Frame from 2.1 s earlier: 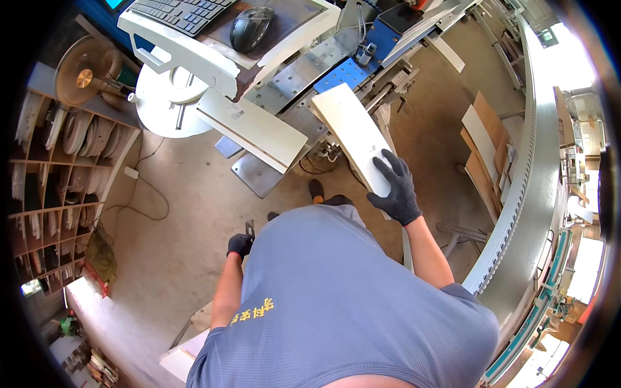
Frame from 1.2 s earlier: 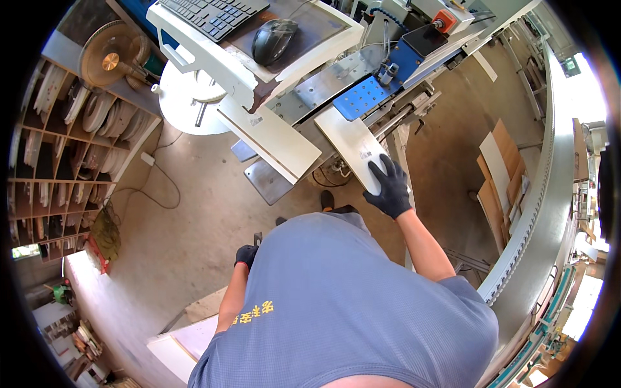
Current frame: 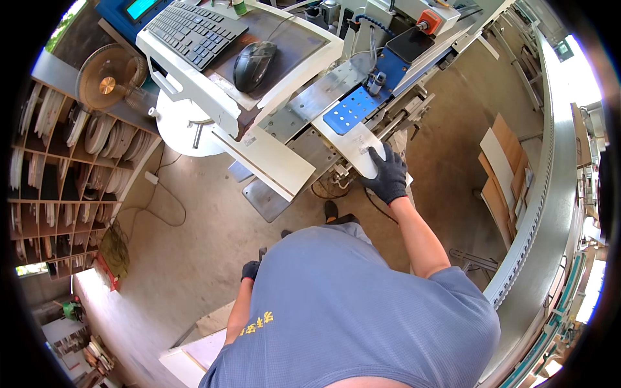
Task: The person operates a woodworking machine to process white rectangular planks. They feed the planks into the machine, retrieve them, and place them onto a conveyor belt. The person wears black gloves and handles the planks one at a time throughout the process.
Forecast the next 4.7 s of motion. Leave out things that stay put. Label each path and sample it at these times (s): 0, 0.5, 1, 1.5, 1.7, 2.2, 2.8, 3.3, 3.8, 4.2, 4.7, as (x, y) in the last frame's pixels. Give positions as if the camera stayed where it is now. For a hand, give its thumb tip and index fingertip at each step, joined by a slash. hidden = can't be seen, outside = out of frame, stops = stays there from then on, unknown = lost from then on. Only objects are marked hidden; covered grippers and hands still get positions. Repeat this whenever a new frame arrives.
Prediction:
wide white plank: (359, 147) (393, 123) (460, 64) stops
wide white plank: (268, 160) (268, 160) (268, 160) (259, 157) (288, 169) (307, 153) (302, 148) (361, 163) (337, 160) (310, 183) (290, 212)
flat metal scraper: (262, 255) (265, 255) (267, 255) (261, 271) (262, 270) (257, 252) (260, 255) (262, 257) (259, 260) stops
left hand: (261, 260)/(261, 265) (266, 263)/(264, 267) (270, 263)/(269, 265) (265, 280)/(264, 279) (265, 280)/(265, 279) (259, 263)/(257, 262) (260, 270)/(261, 275) (263, 265)/(264, 269) (260, 271)/(260, 271) (262, 276)/(262, 274) (259, 271)/(258, 272)
right hand: (364, 180)/(371, 149) (389, 155)/(395, 126) (382, 154)/(387, 135) (293, 199)/(288, 167) (346, 197)/(331, 181) (362, 173)/(344, 167) (306, 186)/(324, 147) (363, 197)/(378, 170) (347, 199)/(354, 170) (332, 221)/(332, 191) (319, 241)/(319, 212)

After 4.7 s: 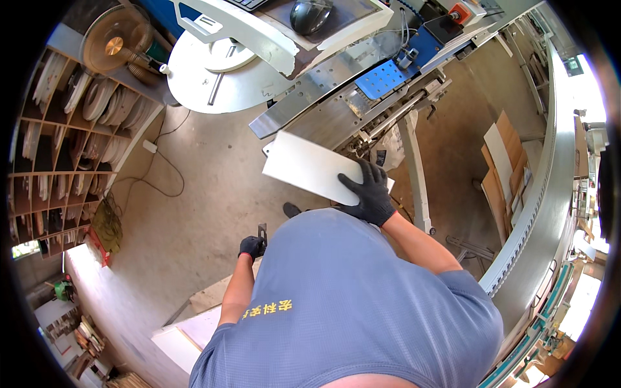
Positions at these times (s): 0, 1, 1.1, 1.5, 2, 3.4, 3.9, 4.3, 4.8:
wide white plank: (320, 170) (393, 116) (400, 110) (421, 101) (490, 69) (490, 69) (490, 69) hidden hidden
flat metal scraper: (262, 234) (269, 227) (272, 225) (277, 217) (269, 228) (278, 258) (322, 166) (287, 231) (270, 303)
stack of narrow white planks: hidden hidden hidden hidden hidden (259, 387) (259, 387) (259, 387) (270, 368)
left hand: (263, 242)/(262, 243) (270, 236)/(270, 241) (273, 234)/(272, 239) (278, 224)/(276, 231) (272, 238)/(268, 244) (282, 267)/(281, 269) (296, 236)/(292, 229) (245, 332)/(237, 337) (280, 336)/(277, 330)
right hand: (340, 207)/(342, 176) (395, 146)/(401, 120) (402, 139)/(409, 114) (421, 122)/(426, 100) (336, 138)/(342, 105) (277, 184)/(266, 152) (327, 173)/(318, 153) (293, 244)/(289, 239) (284, 312)/(283, 302)

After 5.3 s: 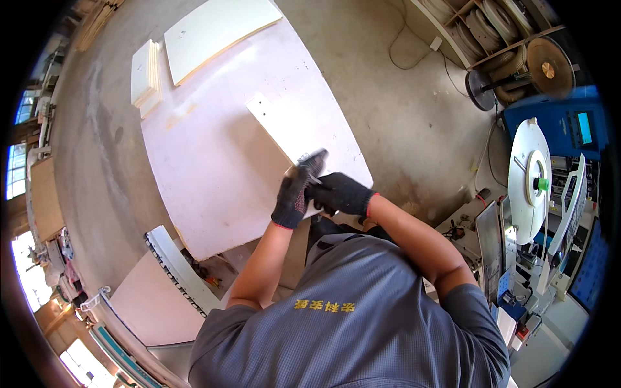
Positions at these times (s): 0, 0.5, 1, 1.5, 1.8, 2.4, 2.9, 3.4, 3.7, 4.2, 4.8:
flat metal scraper: (314, 181) (266, 181) (354, 157) (395, 200) hidden hidden hidden hidden (256, 171) (333, 176) (469, 191)
stack of narrow white planks: (289, 147) (295, 150) (303, 151) stops
narrow white drilled plank: hidden hidden (438, 205) (494, 279) (492, 300) (491, 312) (498, 369) stops
narrow white drilled plank: hidden hidden hidden hidden hidden hidden hidden (280, 145) (267, 150) (483, 172) (508, 257)
left hand: (301, 165)/(317, 153) (259, 158)/(260, 156) (383, 165)/(372, 132) (409, 192)/(404, 190) (408, 196)/(402, 194) (427, 209)/(420, 206) (416, 175)/(412, 161) (290, 133)/(246, 130) (268, 134)/(256, 137) (447, 181)/(437, 182) (472, 204)/(486, 183)
right hand: (309, 193)/(311, 200) (324, 187)/(330, 147) (398, 224)/(419, 199) (451, 276)/(467, 277) (460, 285)/(472, 289) (468, 297)/(474, 301) (475, 303)/(483, 311) (471, 251)/(485, 249) (462, 241)/(476, 236) (424, 210)/(464, 184) (446, 248)/(473, 241)

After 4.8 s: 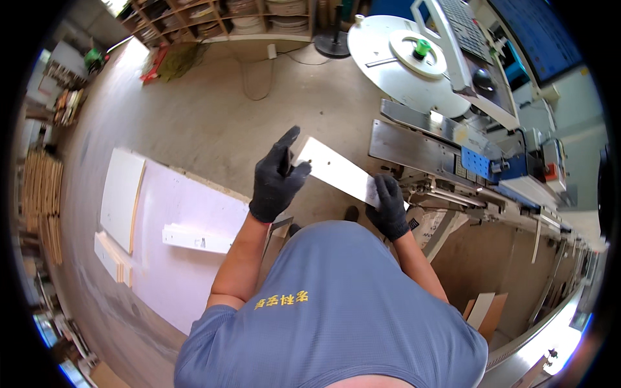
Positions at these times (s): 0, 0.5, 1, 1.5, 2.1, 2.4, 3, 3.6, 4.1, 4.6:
flat metal scraper: (285, 162) hidden hidden hidden (308, 202) (268, 223) (204, 255) (232, 213) (294, 203) (301, 211)
narrow white drilled plank: (347, 175) (459, 194) (493, 198) (506, 191) (512, 207) (505, 237) stops
narrow white drilled plank: hidden hidden hidden hidden hidden hidden (208, 243) (229, 201) (321, 203) (439, 187)
left hand: (302, 166)/(295, 138) (295, 201)/(293, 196) (280, 216)/(281, 210) (302, 212)/(297, 206) (311, 192)/(309, 202) (237, 190)/(229, 186) (195, 231)/(203, 242) (230, 208)/(235, 201) (311, 181)/(309, 166) (305, 203)/(309, 198)
right hand: (365, 203)/(374, 176) (411, 211)/(429, 198) (444, 198)/(456, 194) (456, 203)/(467, 199) (482, 211)/(490, 206) (480, 201)/(490, 198) (392, 188)/(397, 176) (322, 196)/(324, 159) (352, 207)/(364, 176) (402, 206)/(423, 191)

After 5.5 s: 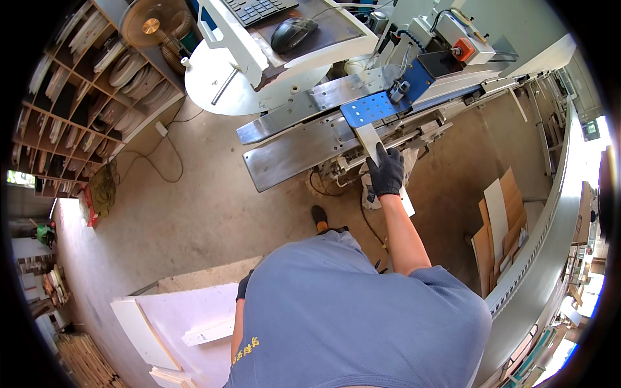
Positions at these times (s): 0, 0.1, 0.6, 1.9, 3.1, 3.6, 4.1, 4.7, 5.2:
flat metal scraper: hidden hidden hidden (220, 343) (223, 269) hidden hidden hidden hidden
narrow white drilled plank: (380, 163) (392, 157) (425, 144) (517, 101) (517, 101) (517, 101) (517, 101) (517, 101) hidden
narrow white drilled plank: hidden hidden hidden (197, 354) (238, 243) (367, 166) (386, 162) (425, 146) (500, 126)
left hand: (252, 270)/(257, 276) (255, 267)/(259, 274) (267, 259)/(265, 264) (205, 333)/(214, 337) (219, 248)/(211, 237) (253, 269)/(254, 264) (256, 271)/(258, 277) (267, 260)/(267, 262) (209, 279)/(203, 287)
right hand: (370, 159)/(380, 145) (378, 156)/(388, 142) (412, 144)/(419, 132) (296, 225)/(286, 207) (304, 228)/(292, 207) (369, 179)/(378, 157) (375, 161)/(386, 147) (413, 145)/(421, 133) (427, 137)/(437, 125)

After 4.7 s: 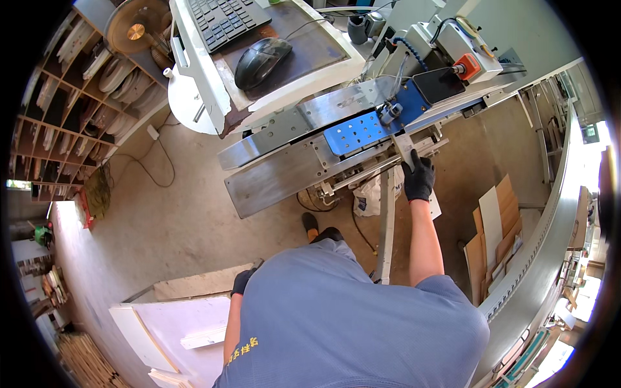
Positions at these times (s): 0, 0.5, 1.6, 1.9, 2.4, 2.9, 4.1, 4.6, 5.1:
flat metal scraper: hidden hidden hidden (204, 318) (206, 296) hidden hidden (213, 320) (219, 344)
narrow white drilled plank: (415, 172) (500, 154) (500, 154) (500, 154) (500, 154) (500, 154) hidden hidden hidden
narrow white drilled plank: hidden hidden (148, 372) outside (167, 368) (346, 223) (430, 166) (441, 208) (441, 208)
left hand: (255, 272)/(256, 273) (199, 290)/(194, 297) (183, 305)/(186, 305) (191, 300)/(186, 298) (191, 275)/(180, 262) (232, 276)/(235, 281) (238, 266)/(238, 269) (205, 319)/(201, 343) (199, 334)/(209, 338)
right hand: (405, 164)/(413, 151) (421, 151)/(432, 139) (216, 298)/(187, 277) (230, 276)/(208, 261) (266, 268)/(252, 251) (359, 190)/(368, 173) (421, 150)/(427, 139) (360, 179)/(367, 162) (288, 231)/(282, 213)

